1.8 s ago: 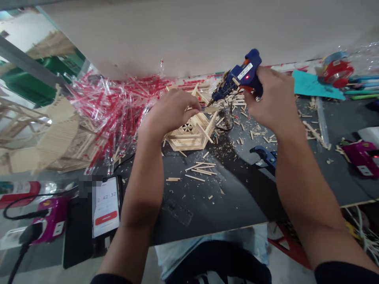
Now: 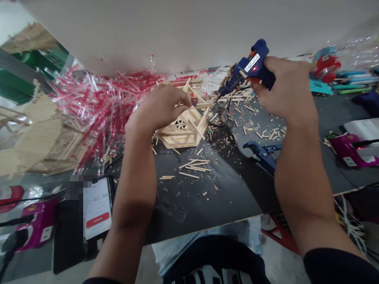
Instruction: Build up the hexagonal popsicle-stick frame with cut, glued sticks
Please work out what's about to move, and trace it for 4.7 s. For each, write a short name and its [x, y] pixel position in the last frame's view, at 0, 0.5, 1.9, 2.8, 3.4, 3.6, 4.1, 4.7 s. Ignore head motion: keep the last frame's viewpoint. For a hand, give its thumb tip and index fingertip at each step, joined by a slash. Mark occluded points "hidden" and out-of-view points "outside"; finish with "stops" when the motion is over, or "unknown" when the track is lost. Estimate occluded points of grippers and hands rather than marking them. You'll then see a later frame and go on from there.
blue hot glue gun: [249, 69] [253, 68] [244, 116] hidden hidden hidden hidden hidden
short cut wooden stick: [187, 164] [187, 164] hidden [205, 95] [205, 101] [204, 102] [203, 103] [206, 103]
left hand: [186, 107]/[191, 110] [187, 108]/[191, 110] [188, 107]/[191, 110] [199, 97]/[201, 100] [193, 101]/[198, 105] [192, 103]/[198, 107] stops
right hand: [253, 86]/[247, 80] [256, 87]/[251, 81] [185, 171]/[182, 177] [211, 99]/[206, 100] [213, 102]/[209, 102] [213, 103]/[208, 102] [211, 104]/[207, 104] [216, 103]/[216, 104]

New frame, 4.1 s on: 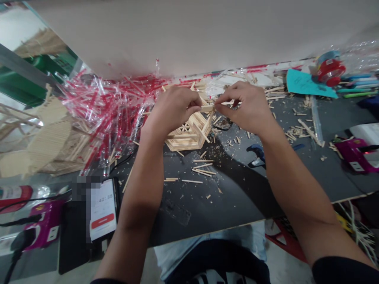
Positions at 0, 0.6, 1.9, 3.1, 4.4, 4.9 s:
left hand: [199, 108]/[201, 111] [199, 107]/[201, 110] [198, 107]/[201, 110] [206, 107]/[203, 109] [197, 109]/[200, 112] [197, 109]/[201, 112]
right hand: [216, 107]/[211, 107] [221, 106]/[220, 107] [221, 109]/[220, 110] [223, 109]/[220, 110] [224, 108]/[217, 111] [214, 111]/[211, 113]

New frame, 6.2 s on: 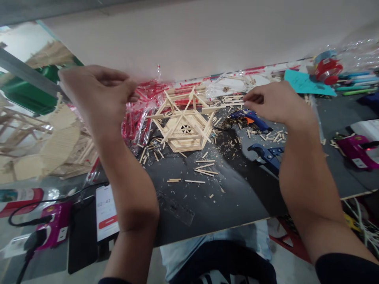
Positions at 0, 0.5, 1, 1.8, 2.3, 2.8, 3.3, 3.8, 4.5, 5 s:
blue hot glue gun: [253, 119] [253, 119] [253, 119] [247, 116] [249, 106] [247, 95] [245, 78] [234, 82] [234, 83] [239, 81]
left hand: [135, 83]/[132, 80] [132, 93]/[144, 91] [137, 88]/[138, 81] [184, 122]/[185, 117] [176, 114]/[184, 112] [178, 116]/[188, 115] [180, 113]/[186, 114] [182, 114]/[185, 112] stops
right hand: [245, 105]/[240, 108] [246, 107]/[242, 109] [250, 117]/[251, 116] [240, 127]/[250, 124] [245, 117]/[250, 117] unknown

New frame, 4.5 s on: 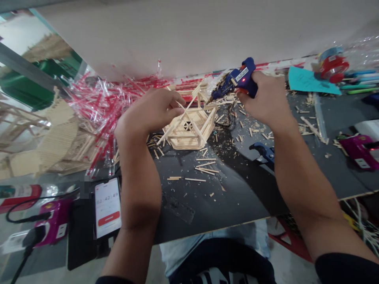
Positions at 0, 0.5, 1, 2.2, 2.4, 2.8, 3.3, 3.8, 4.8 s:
blue hot glue gun: [238, 78] [243, 77] [257, 74] [259, 84] [249, 108] [246, 124] stops
hexagonal wooden stick frame: [188, 124] [189, 124] [189, 124] [189, 124] [189, 124] [194, 133] [194, 133] [194, 133] [191, 128]
short cut wooden stick: [205, 159] [205, 159] [205, 159] [205, 159] [205, 159] [205, 159] [205, 159] [212, 161] [214, 103]
left hand: [184, 113]/[185, 111] [183, 113]/[184, 111] [183, 112]/[185, 112] [182, 111]/[187, 111] [183, 112]/[186, 111] [185, 105]/[188, 108] [205, 112]/[207, 114] [204, 112]/[206, 115] [198, 108]/[204, 107]
right hand: [235, 90]/[237, 85] [242, 92]/[244, 88] [253, 91]/[256, 86] [256, 98]/[261, 93] [247, 117]/[253, 116] [238, 137]/[243, 136] [219, 159]/[217, 161] [228, 154]/[225, 160] [224, 105]/[222, 103]

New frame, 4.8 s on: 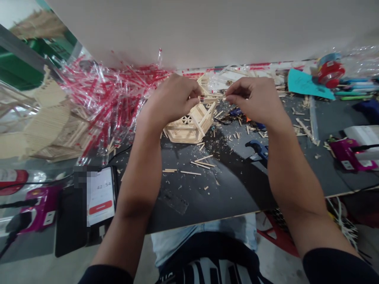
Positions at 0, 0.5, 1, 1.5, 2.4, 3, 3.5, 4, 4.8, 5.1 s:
short cut wooden stick: [214, 97] [214, 96] [214, 97] [214, 97] [213, 97] [214, 97] [213, 97] [209, 99] stops
left hand: [197, 101]/[203, 101] [199, 103]/[204, 103] [200, 104]/[206, 104] [201, 104]/[206, 106] [200, 101]/[203, 103] [199, 105]/[205, 104] [199, 103]/[204, 100] [200, 106]/[206, 102] [197, 108]/[206, 99] [200, 109]/[209, 102]
right hand: [223, 100]/[222, 98] [224, 101]/[223, 97] [224, 102]/[222, 99] [223, 101]/[219, 98] [223, 102]/[222, 101] [225, 101]/[221, 101] [226, 103]/[222, 101] [213, 105]/[220, 94] [207, 105]/[206, 97] [209, 100]/[209, 98]

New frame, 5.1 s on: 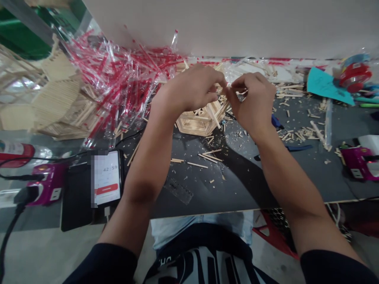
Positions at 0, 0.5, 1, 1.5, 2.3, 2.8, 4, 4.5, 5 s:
left hand: [216, 99]/[225, 93] [216, 99]/[226, 95] [218, 88]/[225, 90] [215, 89]/[218, 90] [215, 92]/[220, 91] [217, 92]/[222, 92] [214, 93]/[220, 92] stops
right hand: [225, 90]/[225, 88] [224, 91]/[223, 92] [262, 68]/[252, 74] [259, 68]/[254, 75] [226, 90]/[223, 87] [220, 91]/[221, 92] [242, 97]/[235, 93] [226, 90]/[225, 83] [228, 92]/[226, 86]

